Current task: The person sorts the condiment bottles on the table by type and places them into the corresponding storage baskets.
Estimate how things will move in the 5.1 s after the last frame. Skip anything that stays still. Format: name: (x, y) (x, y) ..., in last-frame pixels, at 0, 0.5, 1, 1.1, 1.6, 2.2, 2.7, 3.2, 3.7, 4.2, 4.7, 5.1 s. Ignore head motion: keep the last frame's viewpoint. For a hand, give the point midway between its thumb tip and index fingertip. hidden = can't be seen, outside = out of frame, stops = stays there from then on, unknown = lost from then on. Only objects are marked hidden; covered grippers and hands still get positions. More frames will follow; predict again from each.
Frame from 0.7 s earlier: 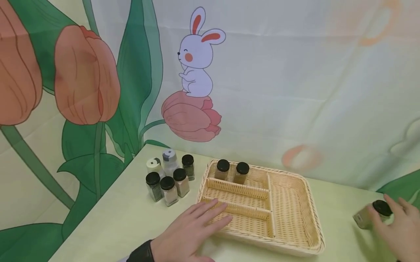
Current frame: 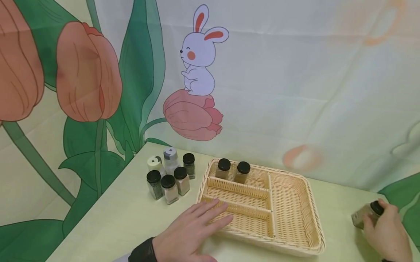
black-capped jar of brown spice: (367, 215) (367, 214) (367, 214) (366, 214) (366, 213) (366, 214) (370, 217) (375, 213) (350, 190) (304, 176) (276, 170) (267, 169)
right hand: (370, 205) (369, 207) (369, 206) (369, 206) (368, 205) (368, 206) (372, 207) (380, 202) (349, 178) (301, 168) (273, 162) (264, 161)

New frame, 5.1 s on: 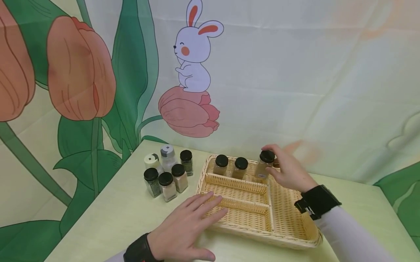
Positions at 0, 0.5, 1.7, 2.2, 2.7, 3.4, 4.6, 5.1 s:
black-capped jar of brown spice: (264, 164) (260, 167) (257, 171) stops
right hand: (262, 157) (258, 161) (254, 166) (253, 167) (254, 167) (263, 171) (286, 198) (286, 207)

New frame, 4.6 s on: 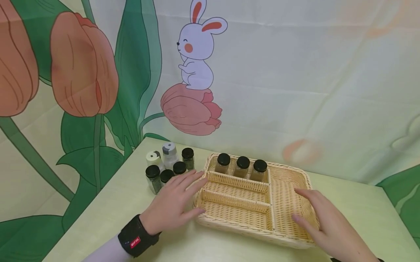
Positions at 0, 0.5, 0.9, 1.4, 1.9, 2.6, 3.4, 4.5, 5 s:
black-capped jar of pale pink seasoning: (167, 177) (167, 177) (167, 177) (172, 184) (172, 184) (172, 184) (173, 186) (191, 176) (210, 172)
left hand: (206, 190) (182, 172) (176, 174) (175, 174) (173, 176) (172, 178) (172, 180) (185, 171) (205, 167)
right hand: (288, 198) (288, 206) (284, 209) (281, 211) (282, 212) (281, 211) (279, 213) (269, 222) (269, 221)

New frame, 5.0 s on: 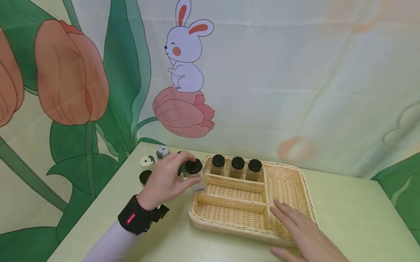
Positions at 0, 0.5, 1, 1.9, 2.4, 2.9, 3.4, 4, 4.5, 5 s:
black-capped jar of pale pink seasoning: (196, 175) (209, 176) (210, 179) (211, 181) stops
left hand: (198, 169) (212, 170) (213, 173) (214, 176) (214, 178) stops

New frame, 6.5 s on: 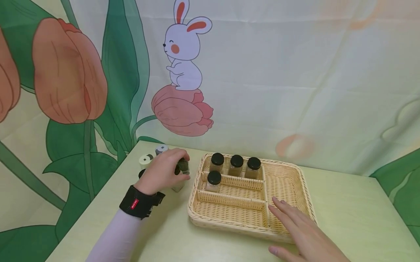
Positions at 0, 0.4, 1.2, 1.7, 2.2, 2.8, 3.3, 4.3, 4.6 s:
black-capped jar of beige powder: (177, 182) (177, 182) (177, 177) (178, 177) (177, 176) (178, 177) (180, 174) (191, 170) (203, 174)
left hand: (190, 168) (182, 169) (179, 170) (179, 171) (180, 171) (180, 171) (180, 169) (191, 170) (201, 173)
right hand: (264, 220) (265, 220) (265, 221) (265, 221) (265, 221) (266, 220) (266, 220) (264, 218) (262, 211)

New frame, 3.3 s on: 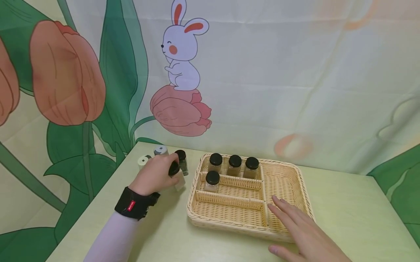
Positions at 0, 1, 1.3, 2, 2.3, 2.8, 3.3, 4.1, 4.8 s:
black-capped jar of beige powder: (177, 176) (188, 175) (198, 180) (221, 189) (228, 197) (233, 205) (235, 208) stops
left hand: (178, 170) (189, 170) (199, 174) (221, 185) (229, 192) (233, 200) (237, 204) (240, 208) (240, 208)
right hand: (265, 220) (263, 218) (260, 211) (244, 194) (237, 195) (232, 202) (233, 205) stops

